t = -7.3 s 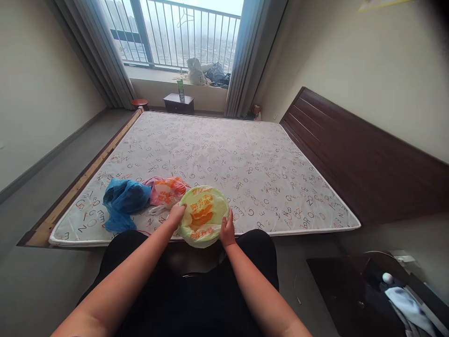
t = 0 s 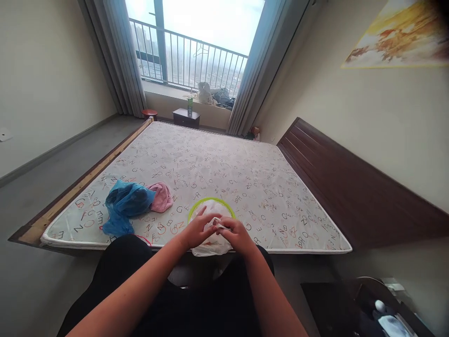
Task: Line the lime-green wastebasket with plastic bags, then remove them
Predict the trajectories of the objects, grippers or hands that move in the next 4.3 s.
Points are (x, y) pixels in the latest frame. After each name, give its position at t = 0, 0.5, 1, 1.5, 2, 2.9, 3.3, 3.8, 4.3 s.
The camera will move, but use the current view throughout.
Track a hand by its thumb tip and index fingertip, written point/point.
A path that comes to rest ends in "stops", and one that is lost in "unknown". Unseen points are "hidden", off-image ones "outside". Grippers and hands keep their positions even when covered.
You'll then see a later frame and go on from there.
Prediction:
white plastic bag with orange print: (212, 228) (212, 228) (209, 228) (209, 227) (207, 223) (210, 231) (210, 231) (209, 233) (204, 234)
left hand: (218, 227)/(223, 219) (226, 237)/(232, 233) (223, 230)/(228, 228) (227, 240)/(230, 229) (217, 229)/(217, 229) (223, 234)/(219, 242) (224, 239)/(223, 245) (215, 221)/(212, 227) (214, 222)/(210, 226)
right hand: (220, 228)/(221, 235) (234, 211)/(233, 213) (216, 222)/(213, 224) (224, 219)/(221, 224) (216, 224)/(220, 232) (222, 221)/(213, 218) (219, 225)/(218, 213) (224, 219)/(223, 221) (211, 233)/(211, 226)

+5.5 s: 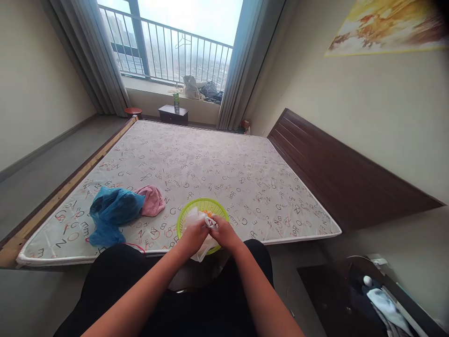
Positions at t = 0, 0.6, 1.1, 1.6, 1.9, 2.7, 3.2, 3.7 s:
white plastic bag with orange print: (200, 230) (200, 226) (200, 226) (201, 226) (201, 226) (208, 220) (203, 221) (202, 223)
left hand: (211, 227)/(214, 225) (209, 232)/(217, 233) (212, 237)/(214, 240) (211, 238)/(213, 239) (209, 237)/(214, 239) (190, 225)/(195, 227) (190, 220)/(189, 210) (188, 223)/(189, 215)
right hand: (209, 229)/(206, 224) (208, 221)/(205, 226) (208, 224)/(211, 227) (210, 232)/(208, 233) (211, 231)/(210, 232) (242, 209)/(243, 215) (218, 222)/(227, 210) (221, 225)/(228, 216)

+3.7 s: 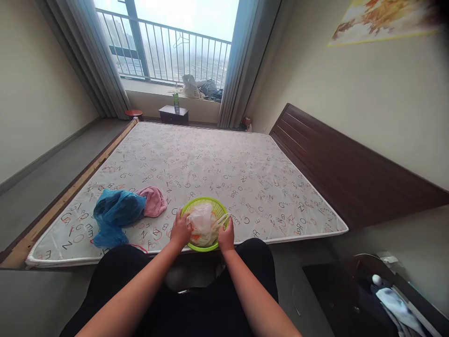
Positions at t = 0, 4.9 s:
lime-green wastebasket: (204, 224) (162, 232)
white plastic bag with orange print: (203, 223) (163, 226)
right hand: (223, 225)/(229, 215) (179, 240)/(185, 224)

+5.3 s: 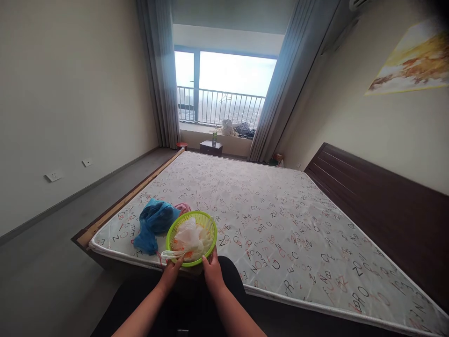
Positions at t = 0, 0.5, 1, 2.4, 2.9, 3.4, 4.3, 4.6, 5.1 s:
lime-green wastebasket: (192, 239) (190, 239) (201, 244) hidden (205, 241) (202, 240) (202, 241) (203, 241) (239, 235)
white plastic bag with orange print: (190, 239) (187, 241) (194, 242) hidden (167, 239) (167, 239) (167, 239) (167, 239) (171, 239)
right hand: (203, 257)/(210, 242) (201, 258)/(208, 241) (201, 259)/(197, 240) unknown

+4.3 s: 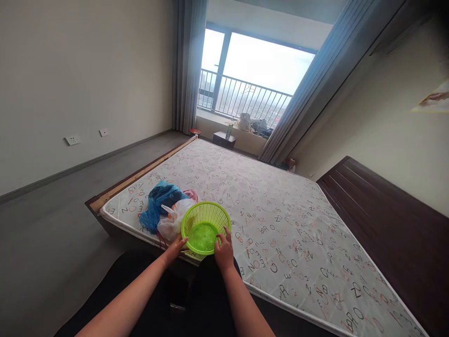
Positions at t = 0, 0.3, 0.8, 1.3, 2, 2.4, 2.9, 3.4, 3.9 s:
lime-green wastebasket: (206, 228) (206, 229) (242, 230) (247, 236) stops
white plastic bag with orange print: (175, 219) (175, 219) (177, 220) (179, 221) (190, 226) (187, 230) stops
right hand: (218, 242)/(215, 237) (219, 244)/(216, 237) (251, 245)/(252, 237) (231, 247)/(233, 235) (196, 243)/(192, 229) (188, 249)/(184, 246) (194, 241)/(201, 233) (201, 243)/(205, 230) (193, 247)/(194, 237)

